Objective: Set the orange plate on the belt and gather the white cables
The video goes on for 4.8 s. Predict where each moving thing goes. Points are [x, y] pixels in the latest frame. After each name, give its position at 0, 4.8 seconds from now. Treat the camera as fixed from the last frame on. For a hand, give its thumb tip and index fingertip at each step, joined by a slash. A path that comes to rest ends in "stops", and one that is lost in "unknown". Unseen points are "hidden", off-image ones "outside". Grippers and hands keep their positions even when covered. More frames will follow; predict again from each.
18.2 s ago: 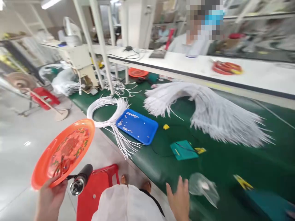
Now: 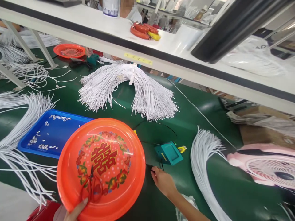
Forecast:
orange patterned plate: [101, 169] [129, 133]
small red scissors: [91, 186] [116, 143]
left hand: [89, 190]/[85, 182] [100, 220]/[93, 219]

